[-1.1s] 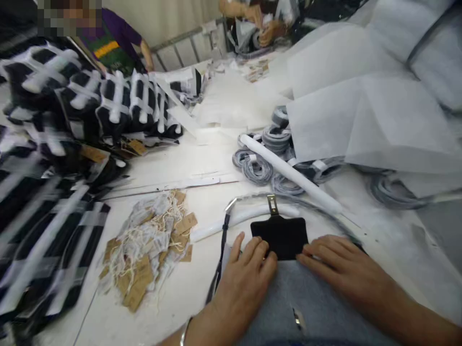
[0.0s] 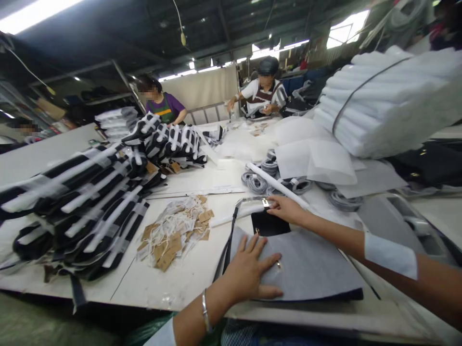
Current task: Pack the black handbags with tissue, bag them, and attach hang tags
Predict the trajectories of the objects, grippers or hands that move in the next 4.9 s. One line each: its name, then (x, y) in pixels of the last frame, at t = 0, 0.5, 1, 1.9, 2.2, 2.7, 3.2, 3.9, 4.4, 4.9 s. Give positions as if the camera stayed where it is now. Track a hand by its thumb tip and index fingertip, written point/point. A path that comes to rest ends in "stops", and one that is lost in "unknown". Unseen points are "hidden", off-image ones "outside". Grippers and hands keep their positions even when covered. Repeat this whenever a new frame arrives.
black handbag with tissue cover: (285, 255) (279, 262) (280, 260) (283, 259) (283, 260) (284, 262) (280, 258) (274, 256) (275, 257) (280, 256)
curved white foam tube: (240, 212) (240, 212) (240, 212) (240, 212) (240, 212) (247, 211) (313, 225) (293, 308) (235, 303) (235, 303)
left hand: (284, 300)/(281, 255) (283, 300)/(279, 256) (283, 298)/(288, 278) (288, 317)/(296, 295) (285, 318)/(297, 296) (284, 306)/(297, 292) (275, 301)/(296, 291) (300, 324)/(302, 283) (284, 292)/(298, 282) (290, 300)/(300, 285)
right hand: (268, 210)/(263, 203) (298, 270)/(274, 263) (291, 271)/(275, 264) (282, 265)/(284, 273) (283, 267)/(281, 270) (259, 213)/(260, 209) (368, 246)/(346, 224) (334, 316)/(313, 302) (345, 301)/(320, 284) (335, 313)/(320, 284)

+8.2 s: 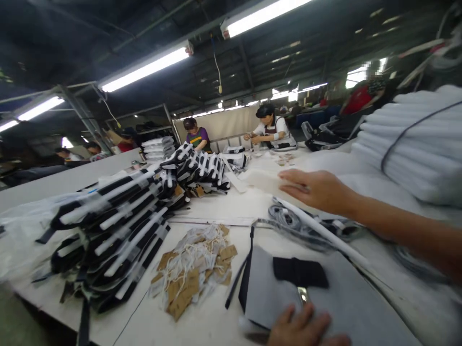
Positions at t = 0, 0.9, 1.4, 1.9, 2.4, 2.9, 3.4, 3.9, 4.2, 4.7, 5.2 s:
white rectangular foam pad: (271, 182) (316, 321) (316, 339) (323, 334) (304, 322) (304, 316) (328, 342) (330, 338) outside (326, 340) (328, 341)
left hand: outside/(342, 342) outside outside outside outside outside outside outside outside outside outside
right hand: (282, 184)/(278, 174) outside/(312, 326) outside outside/(298, 298) (317, 328)/(283, 288) (321, 319)/(287, 292) outside/(296, 310) outside/(291, 321) outside outside (329, 244)/(322, 242)

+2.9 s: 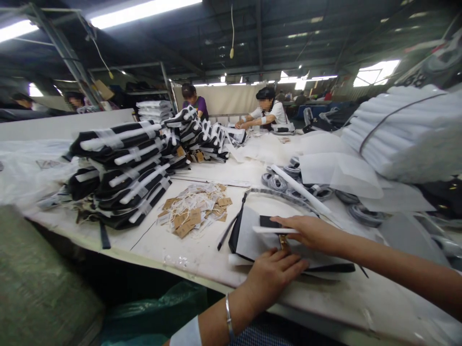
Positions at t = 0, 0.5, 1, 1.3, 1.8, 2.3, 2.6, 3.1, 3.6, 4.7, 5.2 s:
black handbag with tissue cover: (282, 240) (282, 240) (282, 240) (282, 240) (282, 240) (282, 240) (282, 240) (275, 240) (277, 238) (274, 234) (275, 234)
white rectangular foam pad: (280, 231) (293, 244) (294, 242) (295, 244) (292, 242) (292, 244) (291, 244) (287, 242) (288, 239) (281, 226) (282, 226)
left hand: (296, 271)/(307, 263) (299, 272)/(302, 268) (299, 270)/(298, 270) (300, 272)/(301, 269) (285, 266)/(305, 246) (284, 258)/(303, 249) (283, 258)/(303, 251) (277, 256)/(301, 251) (280, 258)/(301, 249) (261, 244)/(288, 232) (259, 245)/(287, 232)
right hand: (292, 231)/(271, 218) (284, 251)/(274, 231) (275, 248)/(270, 235) (281, 249)/(272, 244) (281, 250)/(274, 247) (307, 193)/(302, 194) (301, 193)/(304, 188) (414, 285)/(394, 274) (357, 286)/(339, 271) (393, 278)/(371, 261) (422, 276)/(406, 277)

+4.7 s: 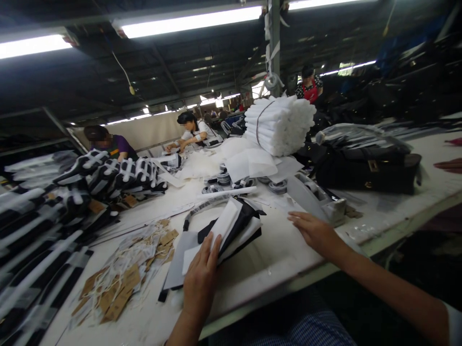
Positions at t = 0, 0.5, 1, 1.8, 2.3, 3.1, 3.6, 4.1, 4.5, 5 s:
black handbag with tissue cover: (215, 244) (214, 244) (213, 243) (218, 242) (224, 248) stops
white rectangular foam pad: (217, 234) (217, 234) (215, 232) (219, 233) (228, 248) (229, 249) (226, 245) stops
translucent tissue strip: hidden (304, 224) (296, 278) (272, 286) (237, 217) (241, 217) (231, 203) (252, 235) (259, 247) (260, 246)
left hand: (208, 262)/(219, 237) (206, 265)/(218, 237) (206, 264)/(216, 235) (211, 261)/(222, 237) (236, 265)/(240, 248) (238, 264)/(239, 248) (231, 263)/(235, 248) (230, 264)/(235, 248) (250, 275)/(240, 251) (249, 266)/(243, 244)
right hand: (297, 225)/(285, 221) (309, 213)/(305, 219) (279, 253)/(274, 234) (252, 263)/(245, 263) (237, 218)/(228, 218) (227, 216)/(229, 213) (224, 201)/(224, 199) (254, 239)/(240, 236) (259, 251)/(243, 245) (258, 248)/(244, 243)

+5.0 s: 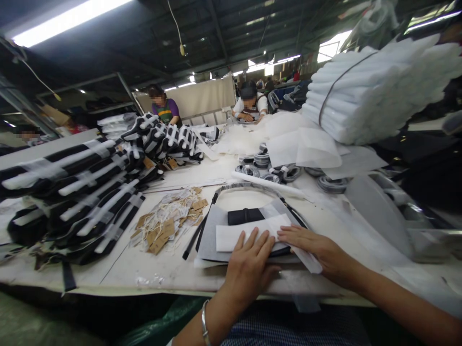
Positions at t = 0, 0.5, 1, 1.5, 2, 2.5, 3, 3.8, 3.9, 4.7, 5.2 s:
translucent tissue strip: (297, 248) (296, 258) (276, 225) (297, 245) (290, 236) (290, 219) (292, 257) (290, 232) (290, 232) (287, 226) (285, 225)
left hand: (277, 262)/(275, 238) (274, 254)/(276, 238) (277, 254)/(284, 241) (278, 252)/(283, 240) (267, 252)/(284, 240) unknown
right hand: (294, 250)/(277, 238) (309, 264)/(287, 253) (274, 225)/(263, 218) (263, 213)/(265, 215) (325, 255)/(297, 243) (294, 264)/(288, 256) (300, 270)/(288, 258) (322, 291)/(310, 275) (316, 283)/(305, 264) (296, 249)/(281, 237) (294, 249)/(282, 237)

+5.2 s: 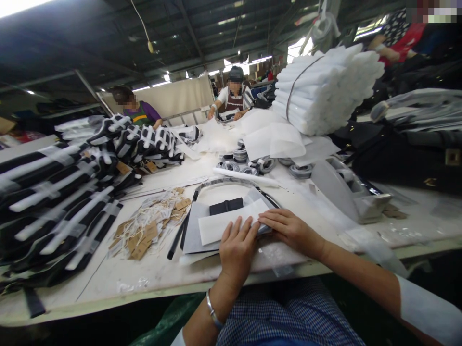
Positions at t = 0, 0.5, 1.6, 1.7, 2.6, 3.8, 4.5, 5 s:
translucent tissue strip: (261, 210) (265, 214) (269, 220) (266, 221) (266, 222) (260, 220) stops
left hand: (257, 235)/(259, 222) (255, 235)/(260, 223) (256, 237)/(260, 225) (257, 237)/(260, 226) (252, 239)/(259, 224) (248, 242)/(259, 224) stops
right hand: (270, 230)/(258, 220) (299, 266)/(276, 252) (274, 237)/(266, 244) (266, 225)/(260, 231) (251, 212)/(253, 211) (362, 164)/(357, 182) unknown

